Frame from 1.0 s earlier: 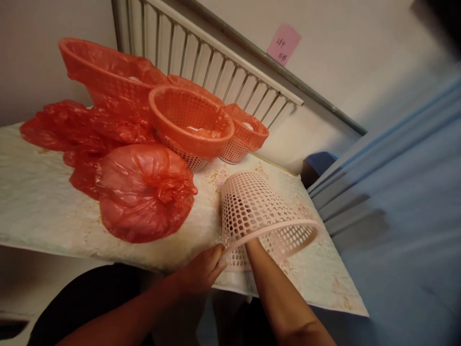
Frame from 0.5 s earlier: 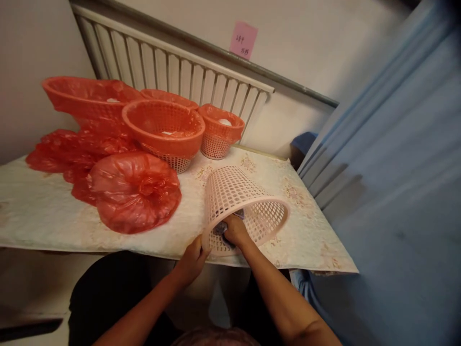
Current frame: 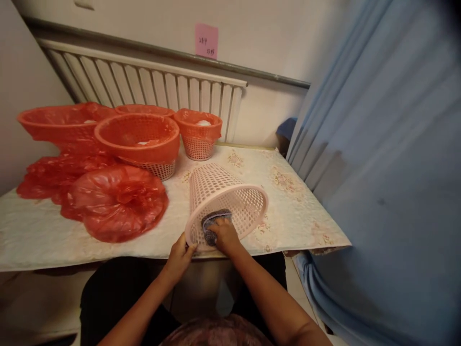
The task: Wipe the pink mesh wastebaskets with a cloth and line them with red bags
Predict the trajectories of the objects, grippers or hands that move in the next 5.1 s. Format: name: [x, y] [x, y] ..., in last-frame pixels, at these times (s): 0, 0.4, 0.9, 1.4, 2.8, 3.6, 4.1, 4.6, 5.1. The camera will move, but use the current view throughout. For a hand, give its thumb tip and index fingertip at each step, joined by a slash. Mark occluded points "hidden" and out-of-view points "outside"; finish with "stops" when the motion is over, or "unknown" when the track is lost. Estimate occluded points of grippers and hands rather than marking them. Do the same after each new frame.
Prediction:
pink mesh wastebasket: [222, 205] [225, 204] [226, 204] [219, 206] [225, 208] [220, 209] [217, 212] [211, 206] [210, 205]
gray speckled cloth: [215, 224] [225, 218] [209, 229] [219, 220] [222, 223] [217, 230] [216, 231] [207, 226] [218, 222]
left hand: [196, 240]/[196, 232] [203, 241]/[200, 237] [199, 240]/[197, 245] [197, 241]/[196, 242] [205, 254]/[203, 246] [195, 245]/[194, 246] [197, 262]/[193, 256] [190, 248]/[187, 252] [201, 249]/[199, 246]
right hand: [218, 235]/[209, 228] [228, 231]/[220, 224] [205, 232]/[201, 225] [221, 231]/[215, 228] [225, 232]/[217, 226] [216, 239]/[213, 233] [216, 239]/[212, 233] [208, 241]/[204, 237] [221, 234]/[214, 229]

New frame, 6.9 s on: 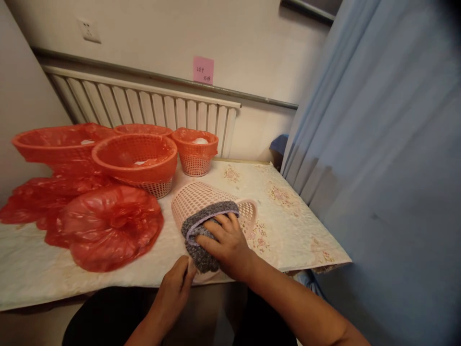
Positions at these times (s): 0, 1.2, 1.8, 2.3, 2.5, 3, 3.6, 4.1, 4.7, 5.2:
pink mesh wastebasket: [210, 223] [203, 238] [197, 235] [199, 240] [199, 239] [199, 240] [202, 242] [203, 240] stops
gray speckled cloth: [207, 232] [211, 221] [239, 236] [217, 223] [211, 227] [243, 243] [218, 229] [247, 240] [220, 225] [248, 238]
left hand: [193, 269]/[194, 271] [181, 237]/[177, 239] [165, 247]/[162, 250] [171, 242]/[167, 244] [179, 239]/[175, 244] [167, 251]/[162, 255] [182, 240]/[178, 246] [175, 249]/[170, 257] [190, 236]/[186, 241] [176, 247]/[171, 254]
right hand: [207, 243]/[197, 238] [210, 223]/[201, 215] [244, 233]/[250, 222] [214, 224]/[210, 214] [210, 231]/[203, 221] [249, 238]/[253, 227] [216, 231]/[210, 222] [251, 237]/[256, 226] [220, 227]/[211, 219] [252, 237]/[258, 225]

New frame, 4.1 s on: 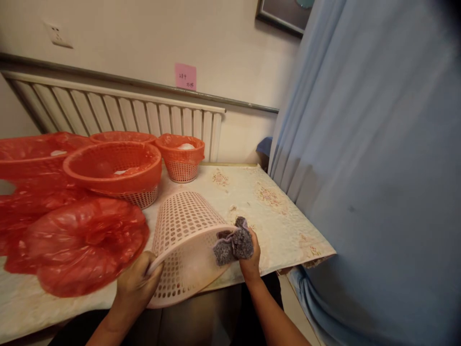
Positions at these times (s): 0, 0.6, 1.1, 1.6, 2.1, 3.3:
gray speckled cloth: [235, 244] [205, 232] [236, 242] [209, 225] [231, 235] [230, 255]
left hand: [159, 262]/[153, 271] [176, 246]/[171, 251] [161, 259]/[155, 267] [165, 249]/[160, 255] [156, 255]/[152, 265] [148, 256]/[151, 248]
right hand: [239, 241]/[244, 228] [205, 234]/[195, 226] [240, 240]/[245, 227] [208, 227]/[202, 218] [234, 233]/[239, 221] [235, 251]/[237, 235]

